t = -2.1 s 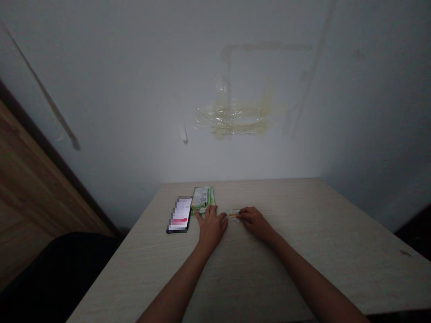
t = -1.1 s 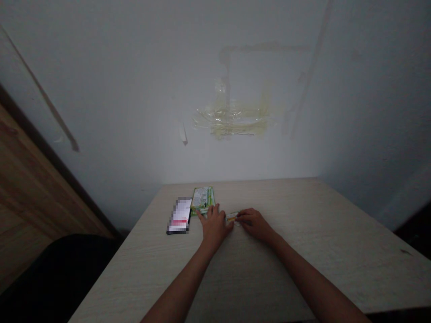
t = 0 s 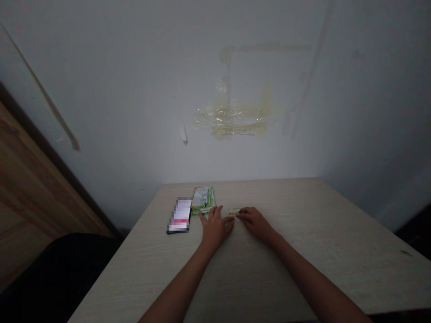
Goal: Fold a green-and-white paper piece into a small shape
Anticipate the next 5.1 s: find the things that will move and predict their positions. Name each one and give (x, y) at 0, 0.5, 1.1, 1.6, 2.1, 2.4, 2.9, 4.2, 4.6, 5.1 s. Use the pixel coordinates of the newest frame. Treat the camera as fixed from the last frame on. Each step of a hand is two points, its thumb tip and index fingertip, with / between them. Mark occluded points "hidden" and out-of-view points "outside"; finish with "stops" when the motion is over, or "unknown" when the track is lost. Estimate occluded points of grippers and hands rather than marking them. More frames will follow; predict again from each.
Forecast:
left hand: (233, 224)/(233, 218) (230, 219)/(230, 215) (228, 222)/(230, 215) (227, 221)/(227, 213) (227, 221)/(225, 213) (227, 221)/(227, 211) (226, 218)/(225, 216) (234, 223)/(230, 214) (234, 223)/(233, 215) (231, 222)/(234, 215)

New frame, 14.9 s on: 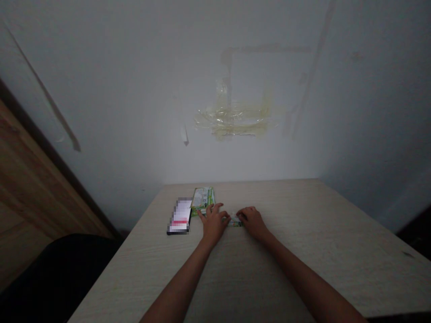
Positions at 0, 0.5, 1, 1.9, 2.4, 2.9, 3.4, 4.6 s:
left hand: (229, 219)/(229, 218) (229, 219)/(229, 217) (229, 222)/(230, 217) (234, 225)/(235, 221) stops

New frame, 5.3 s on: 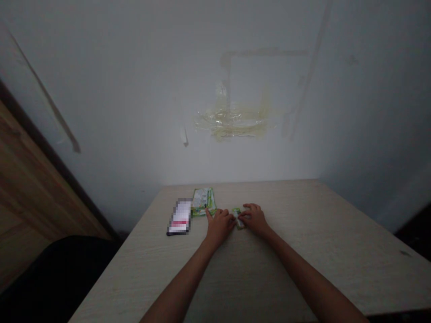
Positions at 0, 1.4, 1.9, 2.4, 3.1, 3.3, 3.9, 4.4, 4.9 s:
right hand: (241, 217)/(240, 216) (243, 228)/(243, 227) (242, 225)/(242, 224) (242, 226)/(241, 224) (241, 221)/(240, 221) (241, 223)/(240, 222) (240, 216)/(240, 216) (241, 215)/(239, 212) (241, 216)/(239, 210)

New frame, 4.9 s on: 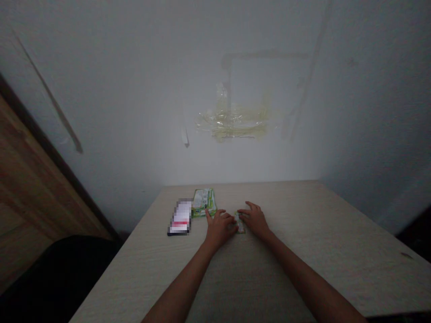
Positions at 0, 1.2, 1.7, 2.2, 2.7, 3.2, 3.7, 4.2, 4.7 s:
right hand: (241, 216)/(239, 211) (242, 221)/(241, 221) (242, 225)/(242, 225) (242, 228)/(242, 226) (242, 228)/(242, 226) (242, 230)/(242, 227) (242, 223)/(242, 221) (242, 223)/(241, 221) (242, 219)/(241, 217)

